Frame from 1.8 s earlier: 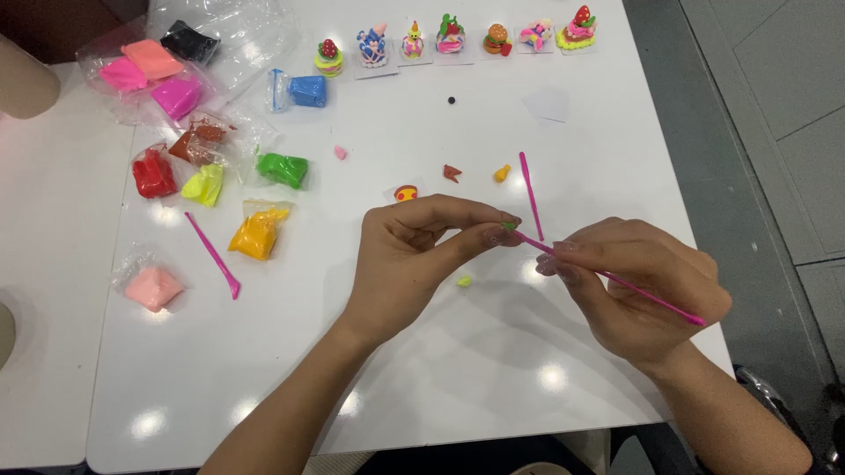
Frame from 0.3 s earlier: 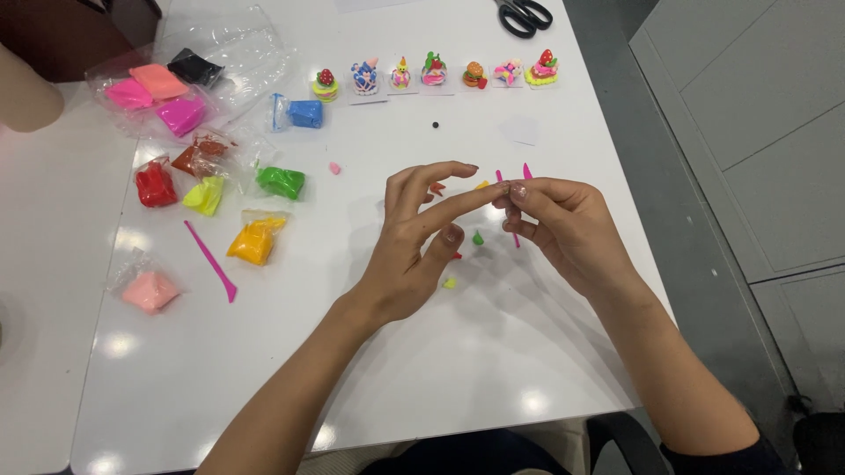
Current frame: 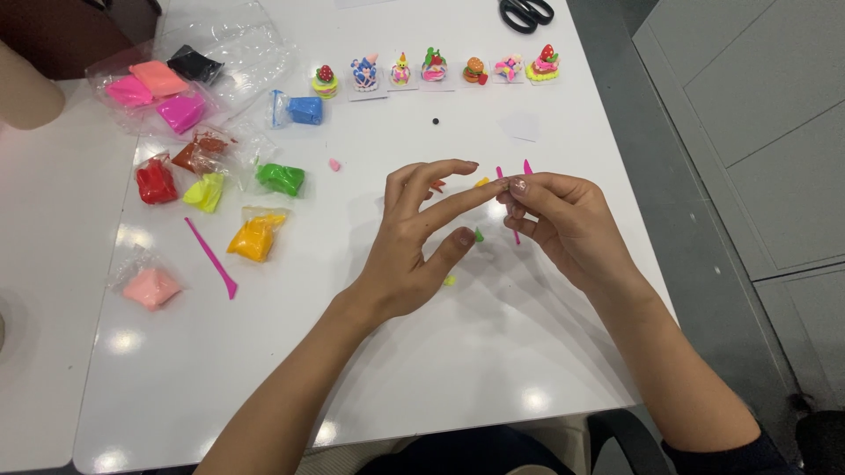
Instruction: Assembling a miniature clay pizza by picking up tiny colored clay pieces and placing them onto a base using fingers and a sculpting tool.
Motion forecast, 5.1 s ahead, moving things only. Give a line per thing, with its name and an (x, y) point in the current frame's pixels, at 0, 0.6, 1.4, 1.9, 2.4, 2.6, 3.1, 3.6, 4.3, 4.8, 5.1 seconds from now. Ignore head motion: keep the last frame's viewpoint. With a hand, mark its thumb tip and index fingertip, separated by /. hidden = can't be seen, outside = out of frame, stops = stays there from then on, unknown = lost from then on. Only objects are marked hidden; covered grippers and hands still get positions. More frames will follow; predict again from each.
tiny green clay leaf: (507, 183) (493, 195) (486, 200) (488, 203) (489, 209) (492, 186) (407, 193) (404, 194) (399, 203) stops
left hand: (470, 226)/(498, 182) (486, 212)/(489, 196) (487, 215)/(483, 202) (488, 215)/(486, 205) (471, 194)/(487, 208) (425, 169)/(431, 163) (382, 241)/(379, 164) (389, 236)/(380, 170) (393, 236)/(376, 170) stops
right hand: (514, 183)/(498, 190) (503, 193)/(494, 189) (504, 198)/(490, 193) (501, 202)/(488, 196) (498, 204)/(489, 198) (501, 187)/(491, 178) (402, 197)/(403, 188) (401, 198)/(401, 191) (392, 206)/(394, 199) (395, 200)/(394, 187) (419, 199)/(403, 190)

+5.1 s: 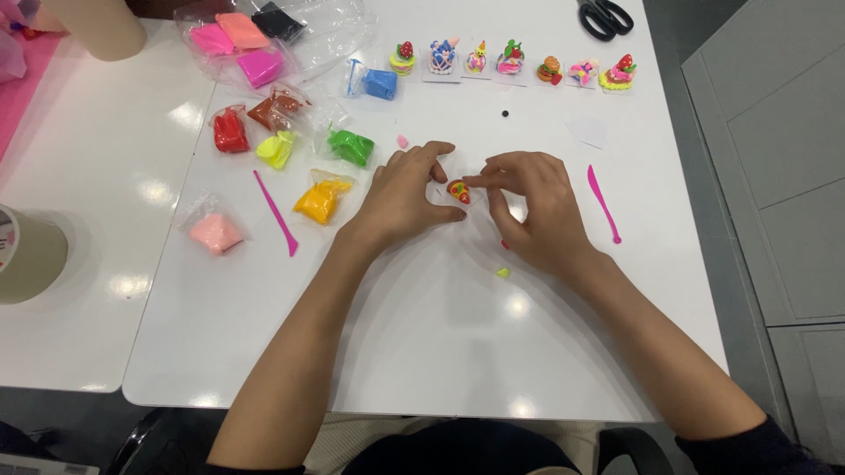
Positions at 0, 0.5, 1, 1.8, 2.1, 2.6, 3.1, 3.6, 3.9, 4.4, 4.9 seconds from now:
small green clay lump: (538, 233) (538, 233) (538, 233) (550, 223) (555, 219) (550, 215) (544, 212) stops
left hand: (459, 222)/(448, 153) (457, 220)/(448, 153) (447, 216)/(446, 147) (493, 164)/(487, 132) (558, 227)/(549, 191) (554, 215)/(543, 192) (548, 225)/(535, 225) (537, 202)/(588, 210) (475, 169)/(562, 176) (442, 148)/(531, 143) (460, 148)/(543, 151)
right hand: (493, 187)/(482, 175) (481, 190)/(465, 167) (524, 160)/(512, 135) (551, 230)/(553, 217) (559, 223)/(562, 211) (564, 209)/(566, 208) (627, 171)/(625, 170) (585, 226)/(607, 233) (516, 327)/(513, 274) (513, 281)/(494, 233) (499, 258)/(501, 253)

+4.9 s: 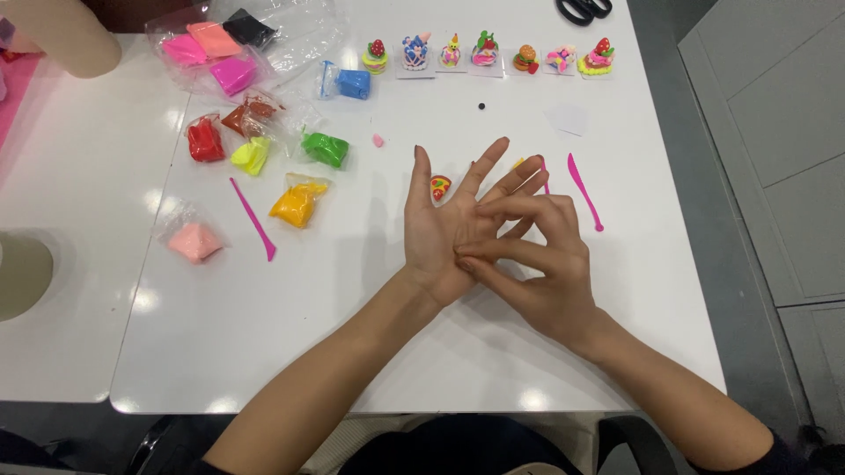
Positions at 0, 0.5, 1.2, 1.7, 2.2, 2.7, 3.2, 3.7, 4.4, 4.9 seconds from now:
tiny green clay leaf: hidden hidden hidden hidden (531, 221) (531, 215) (533, 213) (535, 211) (542, 204) (542, 202)
left hand: (418, 142)/(508, 141) (521, 188)/(541, 184) (522, 199)/(532, 203) (523, 210)/(531, 215) (525, 223)/(531, 227) (524, 220)/(532, 216) (522, 197)/(540, 220) (516, 189)/(531, 217) (516, 190)/(507, 239) (520, 187)/(537, 222)
right hand: (464, 251)/(465, 246) (540, 184)/(540, 183) (549, 196)/(547, 186) (540, 211)/(551, 197) (538, 221)/(543, 211) (538, 217)/(550, 204) (539, 209)/(544, 200) (534, 216)/(547, 199) (542, 201)/(552, 199) (543, 199)/(555, 194)

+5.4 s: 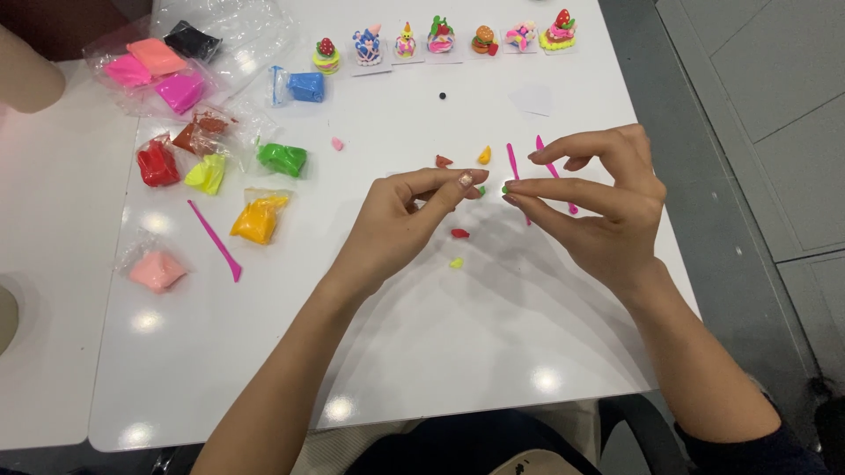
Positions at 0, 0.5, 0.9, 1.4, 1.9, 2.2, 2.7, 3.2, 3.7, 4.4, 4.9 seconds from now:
left hand: (465, 180)/(487, 195) (479, 189)/(490, 209) (479, 199)/(495, 201) (483, 196)/(492, 214) (484, 197)/(492, 215) (485, 196)/(492, 216) (488, 203)/(500, 206) (488, 201)/(501, 202) (489, 197)/(507, 195) (495, 198)/(507, 191) (491, 194)/(502, 190)
right hand: (506, 186)/(514, 186) (495, 183)/(502, 190) (492, 191)/(502, 195) (491, 192)/(501, 198) (489, 196)/(499, 201) (488, 200)/(503, 202) (488, 199)/(498, 200) (494, 194)/(504, 196) (507, 187)/(507, 195) (509, 190)/(516, 197) (506, 190)/(513, 198)

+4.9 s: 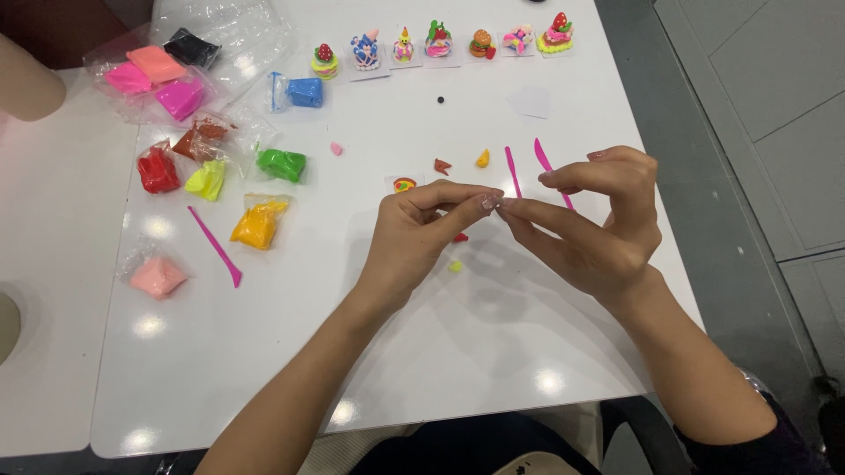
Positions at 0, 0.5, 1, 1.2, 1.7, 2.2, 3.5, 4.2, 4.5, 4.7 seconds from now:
pink sculpting knife with loop end: (547, 164) (547, 164) (552, 179) (559, 176) (557, 148) (602, 152) (553, 193) (546, 176) stops
left hand: (488, 198)/(499, 194) (478, 190)/(482, 179) (472, 185)/(477, 172) (473, 186)/(477, 175) (477, 197)/(482, 184) (472, 193)/(486, 190) (472, 192)/(481, 176) stops
right hand: (502, 194)/(510, 203) (543, 167)/(548, 165) (572, 179)/(582, 168) (568, 183)/(575, 179) (566, 155)/(559, 97) (623, 185)/(582, 92) (538, 193)/(523, 195) (535, 187)/(522, 186) (553, 187)/(534, 186) (554, 186)/(537, 190)

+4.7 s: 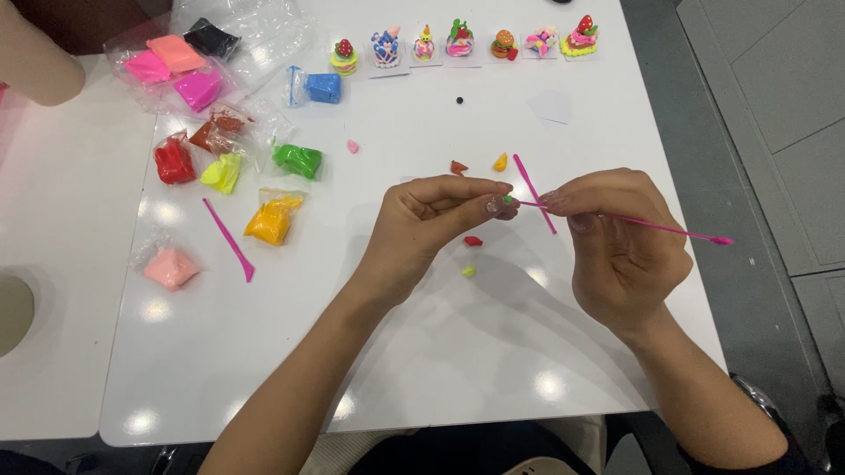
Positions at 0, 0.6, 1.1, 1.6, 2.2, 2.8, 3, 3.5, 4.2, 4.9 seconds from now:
pink sculpting knife with loop end: (618, 220) (614, 221) (604, 242) (596, 246) (616, 223) (610, 227) (608, 227) (605, 226) (576, 180) (547, 159)
right hand: (580, 200)/(561, 204) (571, 199)/(551, 209) (573, 214)/(555, 218) (565, 218)/(547, 224) (584, 208)/(559, 211) (579, 208)/(558, 210) (573, 205)/(555, 209) (564, 206)/(551, 210) (570, 178)/(579, 153) (508, 197)/(491, 189)

